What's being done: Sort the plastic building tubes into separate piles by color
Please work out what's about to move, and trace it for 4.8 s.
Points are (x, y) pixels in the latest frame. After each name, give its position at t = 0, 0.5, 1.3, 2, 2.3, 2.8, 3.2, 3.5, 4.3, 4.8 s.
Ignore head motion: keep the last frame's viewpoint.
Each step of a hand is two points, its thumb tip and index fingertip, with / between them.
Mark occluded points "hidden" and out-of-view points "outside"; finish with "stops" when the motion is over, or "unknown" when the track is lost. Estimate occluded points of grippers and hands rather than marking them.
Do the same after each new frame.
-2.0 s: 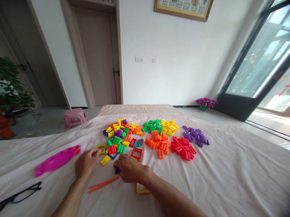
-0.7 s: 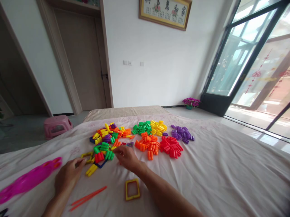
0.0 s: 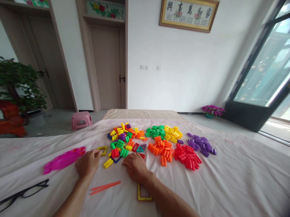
orange building tube: hidden hidden hidden hidden (134, 136) (130, 142) (158, 139) hidden hidden hidden
yellow building tube: hidden hidden hidden hidden hidden hidden hidden hidden (144, 136) (165, 129)
left hand: (99, 151)/(98, 153) (100, 151)/(100, 152) (100, 151)/(101, 152) (100, 151)/(101, 151) (103, 149)/(104, 148) stops
right hand: (126, 166)/(123, 166) (126, 167)/(122, 165) (141, 140)/(138, 136) (139, 141)/(139, 141) (135, 137)/(136, 138) (132, 140)/(132, 142) (163, 136)/(162, 141) (149, 138)/(147, 138) (145, 137)/(144, 135) (164, 128)/(163, 127)

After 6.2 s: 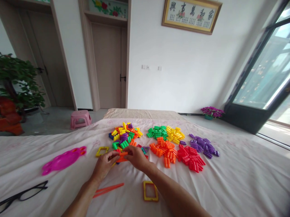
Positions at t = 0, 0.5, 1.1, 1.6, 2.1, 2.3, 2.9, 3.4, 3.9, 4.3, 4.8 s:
orange building tube: (124, 154) (149, 142) (161, 140) hidden hidden hidden hidden hidden hidden hidden hidden
orange building tube: (120, 159) (119, 157) (121, 157) (134, 156) (159, 139) (160, 140) (160, 140) hidden hidden hidden hidden
yellow building tube: (131, 148) (131, 148) (131, 148) (131, 148) (131, 148) (131, 148) (130, 151) (144, 137) (175, 133) hidden hidden
left hand: (120, 155)/(120, 154) (117, 155)/(117, 154) (120, 156)/(118, 155) (115, 152)/(115, 153) (100, 152)/(100, 150) (101, 152)/(101, 150) stops
right hand: (125, 158)/(122, 153) (151, 141)/(149, 141) (136, 150)/(133, 146) (136, 153)/(133, 155) (158, 140)/(156, 142) (142, 149)/(138, 148) (134, 155)/(130, 150) (147, 142)/(146, 137) (174, 136)/(173, 131) (140, 146)/(137, 141) (135, 149)/(134, 145)

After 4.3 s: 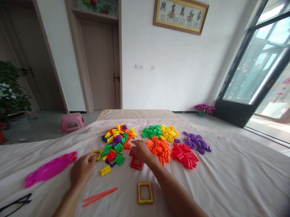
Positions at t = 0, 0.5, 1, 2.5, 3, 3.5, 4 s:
orange building tube: (127, 145) (127, 148) (155, 139) hidden hidden hidden hidden
green building tube: (118, 148) (118, 148) (118, 148) (138, 138) hidden hidden hidden
yellow building tube: hidden hidden hidden hidden (168, 137) (161, 135) hidden
right hand: (135, 147)/(131, 143) (130, 150)/(129, 146) (157, 140)/(156, 134) (138, 143)/(137, 135) (165, 137)/(165, 132) (158, 135)/(157, 133) (165, 139)/(163, 140)

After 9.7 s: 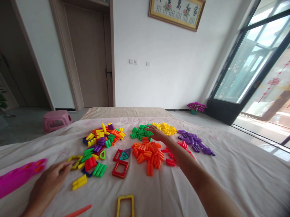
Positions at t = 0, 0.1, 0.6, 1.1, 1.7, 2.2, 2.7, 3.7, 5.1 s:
right hand: (151, 136)/(145, 129) (152, 137)/(145, 130) (147, 140)/(141, 131) (141, 135)/(139, 129) (139, 138)/(137, 129) (149, 134)/(150, 126) (148, 180)/(144, 153) (153, 154)/(154, 143) (96, 177)/(100, 168)

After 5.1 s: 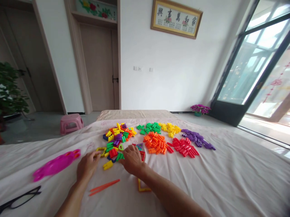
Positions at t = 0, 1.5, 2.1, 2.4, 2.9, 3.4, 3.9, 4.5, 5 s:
green building tube: (120, 156) (126, 138) (148, 126) hidden hidden hidden hidden hidden hidden
green building tube: hidden hidden (124, 139) (124, 139) (126, 137) (142, 128) hidden hidden hidden
yellow building tube: hidden hidden (136, 133) (136, 133) (136, 133) (136, 133) (135, 133) (158, 131) hidden
right hand: (120, 161)/(122, 156) (128, 139)/(126, 136) (146, 129)/(146, 124) (130, 140)/(128, 137) (128, 138)/(128, 136) (143, 132)/(141, 131) (135, 142)/(134, 138) (157, 132)/(156, 131) (118, 155)/(112, 147)

